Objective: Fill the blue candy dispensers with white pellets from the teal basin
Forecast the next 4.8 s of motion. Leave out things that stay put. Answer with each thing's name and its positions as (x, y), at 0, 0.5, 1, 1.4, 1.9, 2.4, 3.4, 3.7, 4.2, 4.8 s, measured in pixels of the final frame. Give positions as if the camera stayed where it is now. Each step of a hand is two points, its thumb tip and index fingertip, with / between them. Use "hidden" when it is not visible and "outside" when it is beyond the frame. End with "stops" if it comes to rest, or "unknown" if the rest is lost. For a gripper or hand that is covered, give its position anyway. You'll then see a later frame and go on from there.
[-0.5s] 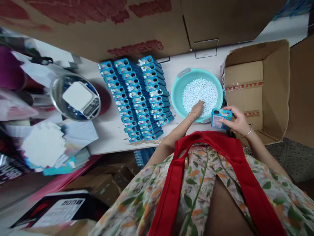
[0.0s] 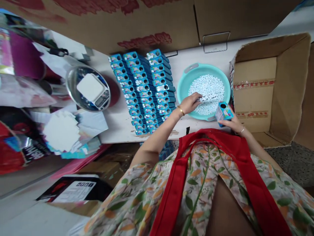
narrow metal scoop: (209, 98) (202, 100) (200, 86) (211, 101) (204, 100) (207, 96) (205, 99) (206, 101) (203, 87) (210, 104)
blue candy dispenser: (225, 113) (210, 104) (218, 109) (220, 111) (213, 103) (213, 103) (216, 106) (212, 103) (214, 103) (220, 106)
left hand: (200, 102)/(202, 98) (196, 102)/(198, 101) (194, 91)/(197, 90) (209, 106)/(211, 102) (194, 104)/(198, 100) (198, 96)/(200, 97) (198, 102)/(201, 97) (197, 103)/(200, 101) (195, 92)/(199, 90) (206, 109)/(210, 105)
right hand: (217, 121)/(218, 104) (205, 110)/(210, 93) (208, 117)/(218, 100) (212, 122)/(221, 103) (208, 109)/(215, 94) (208, 108)/(215, 95) (209, 111)/(219, 98) (207, 108)/(214, 95) (208, 109)/(217, 96) (212, 112)/(223, 98)

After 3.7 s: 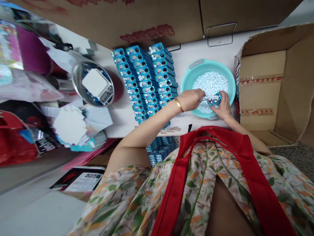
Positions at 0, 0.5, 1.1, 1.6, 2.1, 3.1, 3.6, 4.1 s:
narrow metal scoop: (210, 98) (206, 83) (213, 101) (207, 95) (209, 97) (212, 101) (192, 109) (178, 111)
blue candy dispenser: (215, 100) (218, 100) (223, 103) (220, 99) (216, 101) (211, 106) (194, 112) (176, 114)
left hand: (199, 100)/(203, 98) (198, 88)/(202, 86) (209, 106)/(213, 102) (200, 100)/(203, 95) (207, 102)/(209, 101) (209, 109)/(205, 105) (193, 118)/(189, 111) (176, 119)/(175, 113)
right hand: (210, 105)/(217, 92) (211, 106)/(221, 92) (214, 108)/(227, 95) (212, 106)/(223, 93) (208, 107)/(215, 93) (202, 109)/(211, 96) (201, 118)/(206, 109) (217, 104)/(219, 105)

